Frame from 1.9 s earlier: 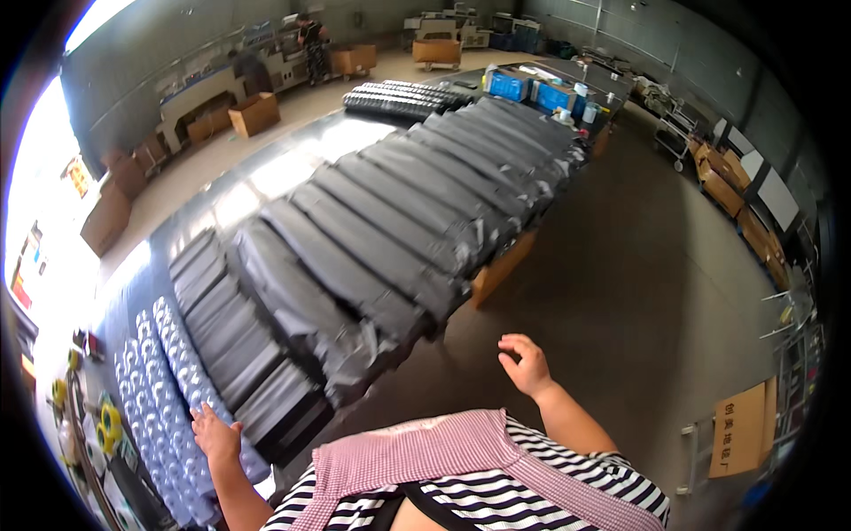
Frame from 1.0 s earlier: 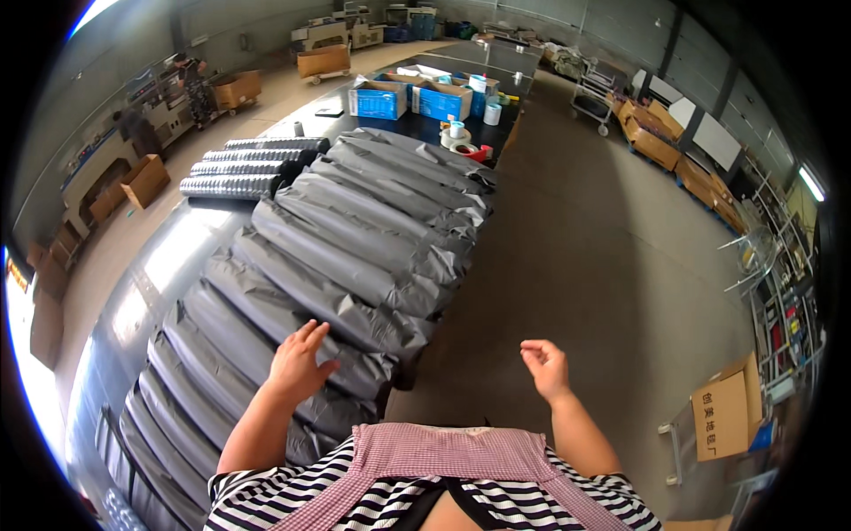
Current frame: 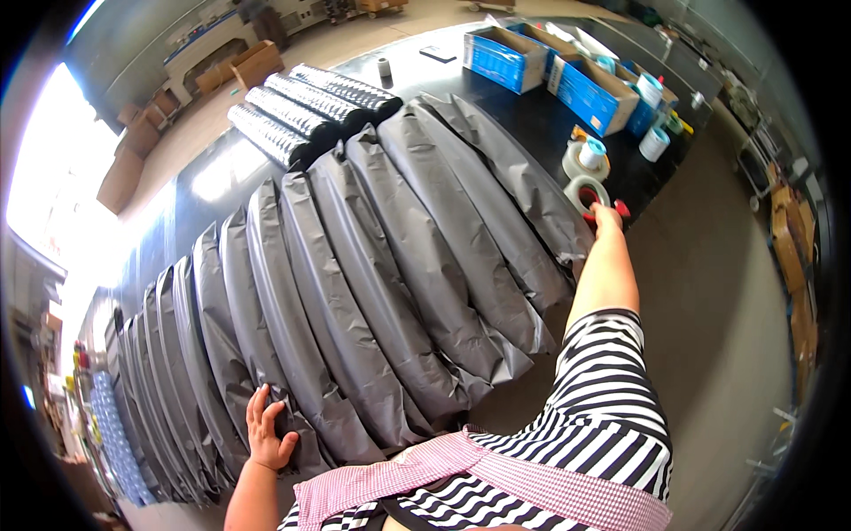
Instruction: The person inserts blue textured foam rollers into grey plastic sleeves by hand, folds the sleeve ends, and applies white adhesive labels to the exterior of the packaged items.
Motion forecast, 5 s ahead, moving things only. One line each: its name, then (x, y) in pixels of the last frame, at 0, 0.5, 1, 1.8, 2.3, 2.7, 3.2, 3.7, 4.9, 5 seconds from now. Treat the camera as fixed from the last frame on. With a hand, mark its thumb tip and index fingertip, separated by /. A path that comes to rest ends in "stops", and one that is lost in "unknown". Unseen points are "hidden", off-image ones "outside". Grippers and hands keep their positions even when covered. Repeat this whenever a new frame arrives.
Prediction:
red tape dispenser with clear tape: (590, 198) (458, 325) (173, 526) (132, 518) (123, 508) (117, 489) (110, 475) (109, 452) (123, 442) (123, 442)
left hand: (300, 434)/(281, 406) (292, 428)/(277, 401) (150, 522)/(159, 504) (141, 514)/(140, 511) (127, 494)/(128, 492) (122, 471)/(124, 470) (111, 451)/(114, 450) (89, 404)/(91, 400) (103, 404)/(106, 401) (107, 397)/(109, 393)
right hand: (587, 202)/(595, 212) (501, 296)/(482, 264) (198, 515)/(159, 502) (158, 515)/(134, 505) (149, 513)/(128, 499) (142, 496)/(122, 479) (130, 485)/(113, 469) (115, 458)/(115, 444) (115, 433)/(119, 427) (115, 423)/(120, 415)

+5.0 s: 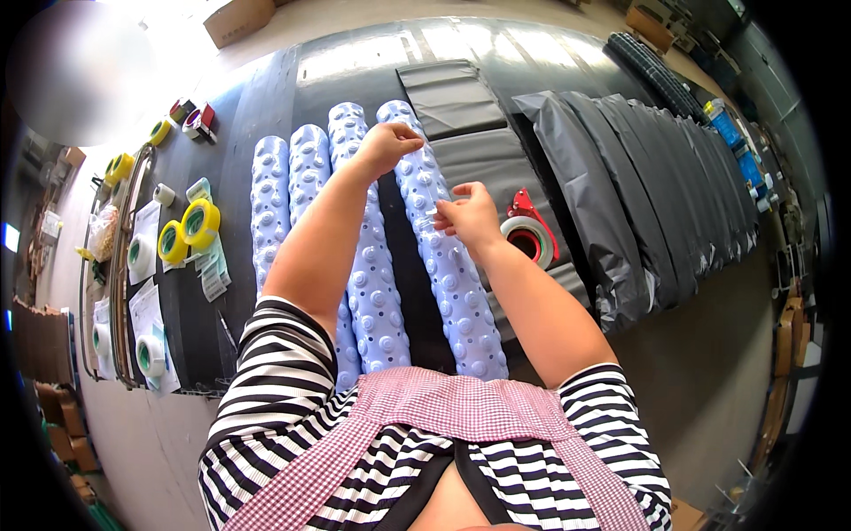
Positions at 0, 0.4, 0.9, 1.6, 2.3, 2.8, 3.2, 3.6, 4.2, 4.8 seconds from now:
red tape dispenser with clear tape: (527, 235) (527, 235) (527, 235) (535, 224) (513, 297) (502, 318) (507, 314) (525, 220) (531, 238) (531, 238)
left hand: (423, 146)/(421, 145) (419, 156)/(402, 127) (447, 175)/(430, 139) (457, 191)/(441, 148) (455, 242)/(481, 260) (467, 266)/(475, 270) (436, 147)/(438, 142) (528, 328)/(533, 331) (442, 269)/(440, 260) (382, 264)/(378, 252)
right hand: (437, 201)/(453, 192) (429, 201)/(449, 194) (447, 261)/(461, 231) (544, 225)/(543, 221) (525, 334)/(543, 293) (517, 352)/(512, 327) (508, 350)/(513, 312) (537, 276)/(549, 243) (451, 284)/(428, 272) (382, 305)/(391, 304)

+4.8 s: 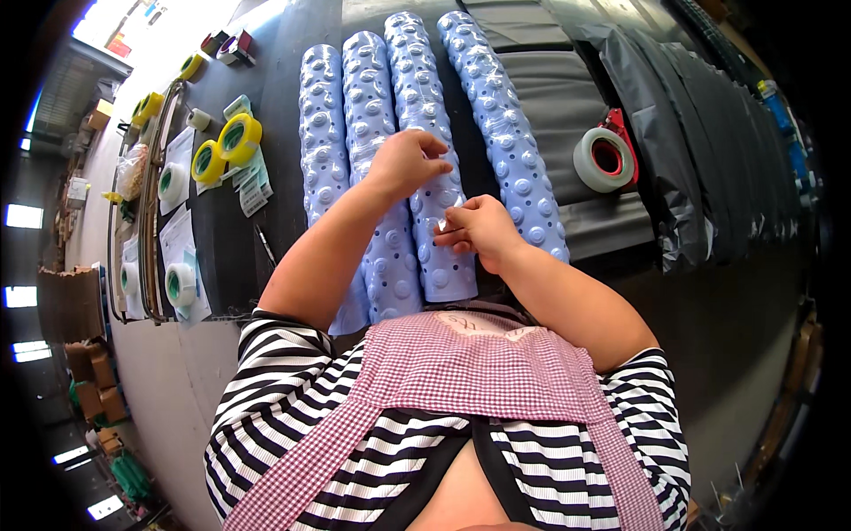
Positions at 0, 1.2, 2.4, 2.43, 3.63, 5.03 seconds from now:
blue textured roll: (375, 153) (375, 153) (381, 192) (382, 197) (388, 175) (385, 184)
blue textured roll: (324, 153) (324, 153) (324, 153) (324, 153) (324, 153) (314, 190)
left hand: (448, 166)/(443, 155) (469, 256)/(483, 242) (386, 283)/(362, 239) (381, 282)/(356, 239) (437, 276)/(389, 233) (373, 283)/(368, 261)
right hand: (446, 210)/(454, 212) (532, 235)/(536, 211) (625, 159)/(636, 156) stops

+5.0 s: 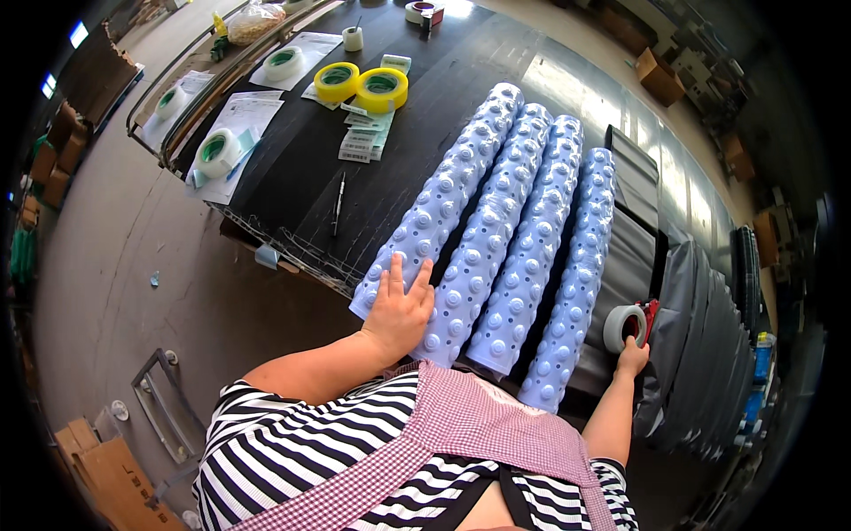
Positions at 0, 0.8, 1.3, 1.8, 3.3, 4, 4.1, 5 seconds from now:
red tape dispenser with clear tape: (629, 327) (637, 326) (501, 229) (286, 169) (299, 168) stops
blue textured roll: (581, 279) (581, 279) (581, 279) (581, 279) (584, 443) (557, 425) (559, 434) (563, 340)
grey plastic sleeve: hidden hidden hidden (626, 279) (628, 308) (636, 303) (644, 310) (648, 239)
left hand: (419, 304)/(426, 284) (374, 264)/(376, 243) (464, 289)/(447, 218) (267, 178)/(269, 175) (577, 385)/(586, 375) (603, 361)/(604, 358) (608, 375)/(612, 374) (624, 250)/(623, 251)
right hand: (631, 337)/(637, 339) (639, 336)/(640, 336) (522, 248)/(516, 236) (568, 313)/(600, 296) (547, 528)/(547, 488) (524, 507)/(568, 490) (530, 506)/(572, 487) (639, 302)/(644, 294)

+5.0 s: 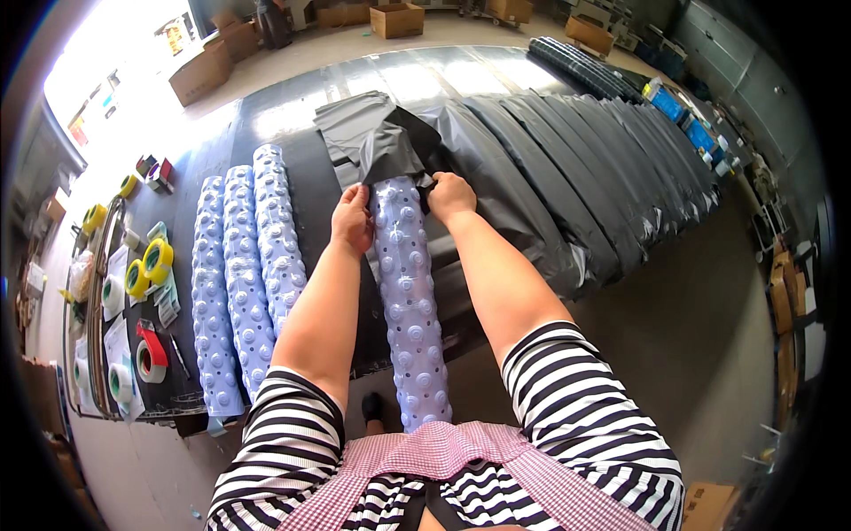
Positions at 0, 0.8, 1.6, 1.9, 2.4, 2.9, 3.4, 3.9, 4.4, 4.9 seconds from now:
grey plastic sleeve: (392, 149) (405, 250) (406, 268) (403, 281) (402, 282) (396, 263) (409, 250) (406, 224) (394, 217) (412, 203)
left hand: (366, 184)/(370, 184) (420, 377)/(417, 377) (408, 386)/(398, 373) (454, 402)/(458, 394) (428, 402)/(426, 403) (362, 374)/(366, 363) (399, 375)/(403, 366) (413, 319)/(411, 323) (398, 298)/(387, 320) (392, 307)/(380, 291)
right hand: (435, 198)/(439, 187) (458, 392)/(456, 384) (484, 364)/(478, 372) (472, 384)/(467, 388) (485, 384)/(483, 388) (465, 333)/(464, 328) (491, 340)/(485, 339) (482, 279)/(468, 286) (458, 280)/(474, 281) (434, 251)/(447, 216)

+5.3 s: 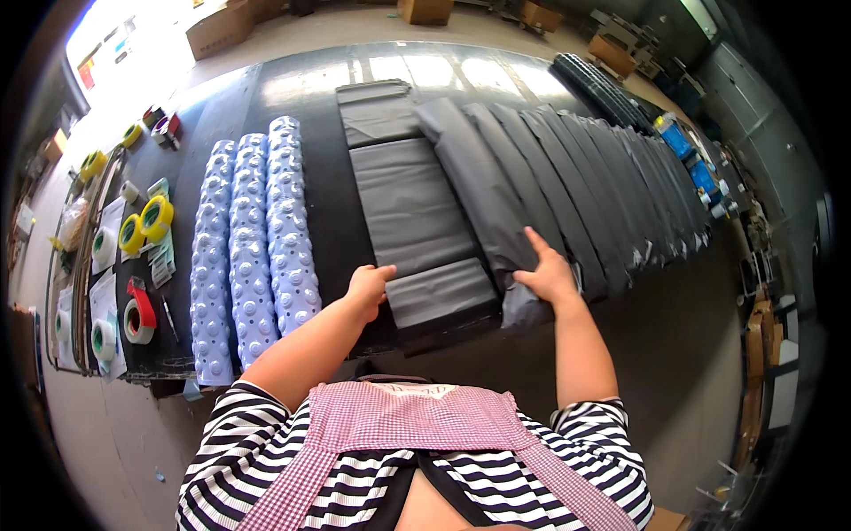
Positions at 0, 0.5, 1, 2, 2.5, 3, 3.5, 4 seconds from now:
blue textured roll: hidden hidden hidden (311, 261) (479, 343) (446, 366) (436, 377) (428, 386)
grey plastic sleeve: (484, 199) (482, 209) (477, 207) (470, 235) stops
grey plastic sleeve: (410, 206) (410, 214) (377, 228) (314, 270) (314, 270) (338, 272) (334, 276) (354, 260)
stack of flat grey plastic sleeves: (412, 212) (414, 223) (379, 234) (359, 257) stops
left hand: (397, 269)/(385, 271) (386, 243)/(378, 244) (358, 274)/(342, 280) (339, 325)/(290, 270) (395, 349)/(398, 329) (393, 342)/(394, 338) (394, 339)/(392, 337) (380, 296)/(380, 295)
right hand: (520, 278)/(532, 229) (498, 281)/(516, 236) (497, 278)/(515, 232) (323, 255)/(329, 242) (486, 411)/(484, 354) (452, 479)/(469, 425) unknown

